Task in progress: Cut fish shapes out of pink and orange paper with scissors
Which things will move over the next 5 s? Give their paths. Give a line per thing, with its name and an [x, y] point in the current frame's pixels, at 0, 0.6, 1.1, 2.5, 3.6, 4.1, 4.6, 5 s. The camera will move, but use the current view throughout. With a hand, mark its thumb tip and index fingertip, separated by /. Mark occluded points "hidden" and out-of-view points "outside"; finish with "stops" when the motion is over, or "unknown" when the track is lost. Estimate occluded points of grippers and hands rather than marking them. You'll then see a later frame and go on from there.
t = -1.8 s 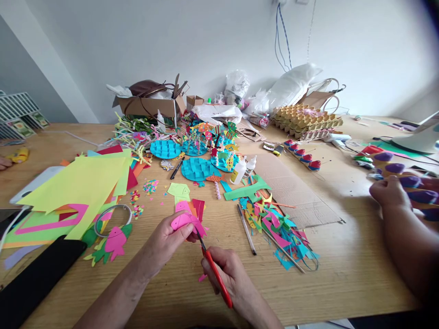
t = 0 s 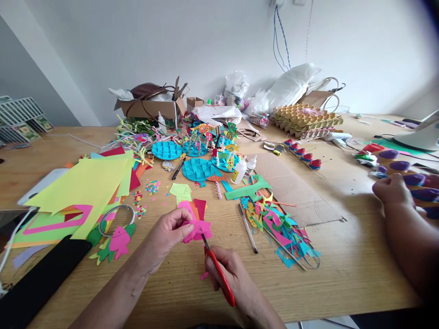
pink paper fish: [195, 229] [204, 244] [202, 245] [200, 249] [199, 252] [197, 251] [202, 251] [202, 250]
left hand: [199, 225]/[194, 231] [209, 235]/[201, 241] [203, 232]/[193, 243] [203, 236]/[193, 245] [204, 237]/[193, 246] [203, 236]/[194, 246] [207, 234]/[197, 244] [207, 234]/[199, 245]

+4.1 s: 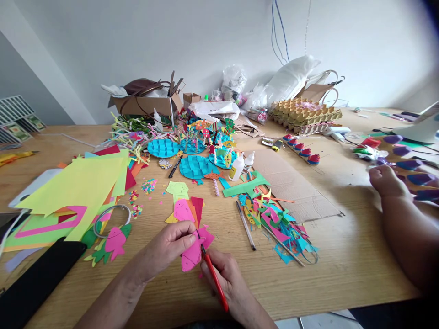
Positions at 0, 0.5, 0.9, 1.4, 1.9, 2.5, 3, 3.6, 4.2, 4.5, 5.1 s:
red-handled scissors: [213, 272] [217, 274] [217, 274] [217, 276] [218, 279] [225, 284] [224, 243] [211, 219] [206, 208] [208, 208] [198, 207]
pink paper fish: [193, 251] [197, 250] [197, 250] [194, 254] [193, 259] [192, 261] [195, 246] [182, 215] [179, 207] [178, 207] [174, 205]
left hand: [198, 236]/[189, 246] [203, 233]/[193, 244] [202, 233]/[194, 244] [200, 237]/[191, 247] [202, 243]/[193, 251] [206, 249]/[195, 252] [197, 249]/[197, 254] [189, 221]/[191, 225] [186, 210]/[189, 212] [181, 209]/[184, 213] [182, 210]/[185, 210]
right hand: [200, 260]/[207, 281] [204, 259]/[204, 282] [205, 258]/[208, 282] [205, 262]/[210, 285] [206, 266]/[217, 286] [215, 274]/[229, 295] [207, 251]/[212, 246] [190, 223]/[200, 220] [188, 212]/[197, 210] [191, 213]/[198, 211] [180, 213]/[189, 208]

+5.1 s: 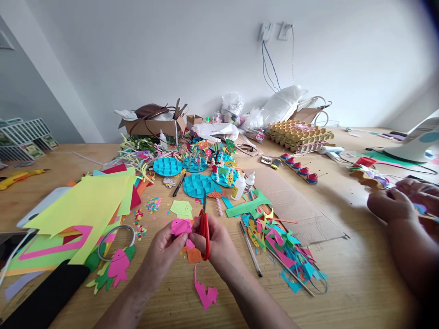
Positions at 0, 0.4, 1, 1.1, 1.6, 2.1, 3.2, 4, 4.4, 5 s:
red-handled scissors: [204, 230] [207, 266] [206, 280] [206, 282] [207, 285] [208, 286] [209, 290] [210, 293] stops
left hand: [189, 233]/[192, 233] [182, 228]/[185, 235] [186, 233]/[190, 240] [187, 233]/[190, 240] [187, 236]/[189, 243] [189, 238]/[191, 245] [189, 242]/[191, 244] [189, 245]/[191, 250] stops
right hand: [188, 237]/[196, 231] [196, 259]/[205, 274] [190, 264]/[200, 291] [190, 264]/[200, 291] [192, 267]/[201, 296] [193, 271]/[202, 300] [193, 275]/[202, 301] [197, 281]/[206, 303] [197, 280]/[212, 302] [198, 280]/[211, 301]

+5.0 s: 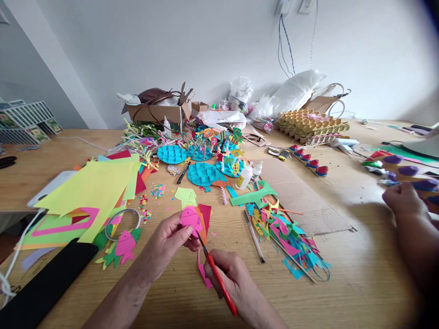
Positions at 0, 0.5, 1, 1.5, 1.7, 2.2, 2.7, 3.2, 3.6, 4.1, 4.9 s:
pink paper fish: [191, 219] [190, 219] [192, 220] [192, 219] [192, 219] [194, 220] [195, 221] [197, 225] [199, 232] [201, 234] [201, 238]
left hand: [195, 227]/[199, 233] [195, 228]/[196, 235] [197, 229]/[198, 238] [198, 229]/[198, 239] [198, 230]/[198, 240] [198, 230]/[194, 241] [199, 230]/[194, 242] [202, 225]/[198, 233] [207, 230]/[203, 238] [206, 228]/[201, 240] [205, 232]/[200, 243]

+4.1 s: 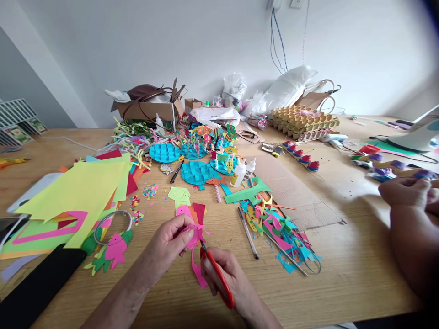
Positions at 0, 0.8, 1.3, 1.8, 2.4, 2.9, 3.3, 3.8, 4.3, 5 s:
red-handled scissors: [215, 271] [216, 274] [217, 274] [216, 274] [217, 275] [220, 275] [221, 277] [222, 277] [227, 281] [233, 284]
pink paper fish: [192, 235] [192, 239] [192, 239] [193, 241] [194, 241] [201, 243] [203, 243] [204, 243] [210, 246] [209, 250]
left hand: [197, 228]/[192, 241] [197, 232]/[191, 244] [199, 232]/[192, 246] [198, 234]/[193, 246] [197, 233]/[193, 245] [206, 233]/[199, 245] [204, 233]/[196, 246] [204, 232]/[194, 247] [210, 235]/[201, 250] [207, 241]/[199, 254]
right hand: [201, 258]/[210, 281] [203, 264]/[214, 286] [205, 266]/[216, 286] [203, 262]/[215, 285] [203, 263]/[215, 283] [206, 261]/[214, 283] [209, 259]/[209, 282] [210, 258]/[211, 281] [214, 260]/[213, 286] [222, 266]/[223, 292]

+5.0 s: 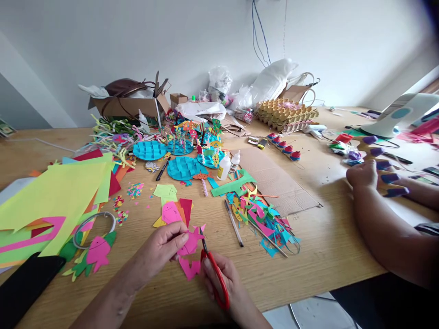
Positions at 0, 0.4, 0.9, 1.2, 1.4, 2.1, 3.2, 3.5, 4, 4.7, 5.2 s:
red-handled scissors: [214, 272] [220, 278] [192, 311] [179, 309] [177, 303] [184, 297] stops
pink paper fish: [190, 242] [159, 258] [147, 270] stops
notched pink paper offcut: [190, 269] [190, 269] [190, 269] [190, 269] [190, 269] [190, 269] [217, 224] [254, 213] stops
left hand: [190, 234]/[182, 248] [160, 259]/[158, 265] [142, 256]/[149, 252] [148, 281]/[165, 273] [144, 291]/[164, 273] [161, 255]/[177, 249] [162, 235]/[174, 234] [160, 233]/[171, 231] [156, 228]/[166, 228] stops
right hand: [204, 256]/[207, 281] [216, 267]/[223, 281] [198, 308]/[202, 303] [184, 310]/[188, 299] [184, 308]/[187, 300] [210, 250]/[208, 252] [225, 231]/[223, 236] [262, 215]/[259, 219] [198, 229]/[198, 230] [197, 226]/[198, 229] [204, 225]/[200, 230]

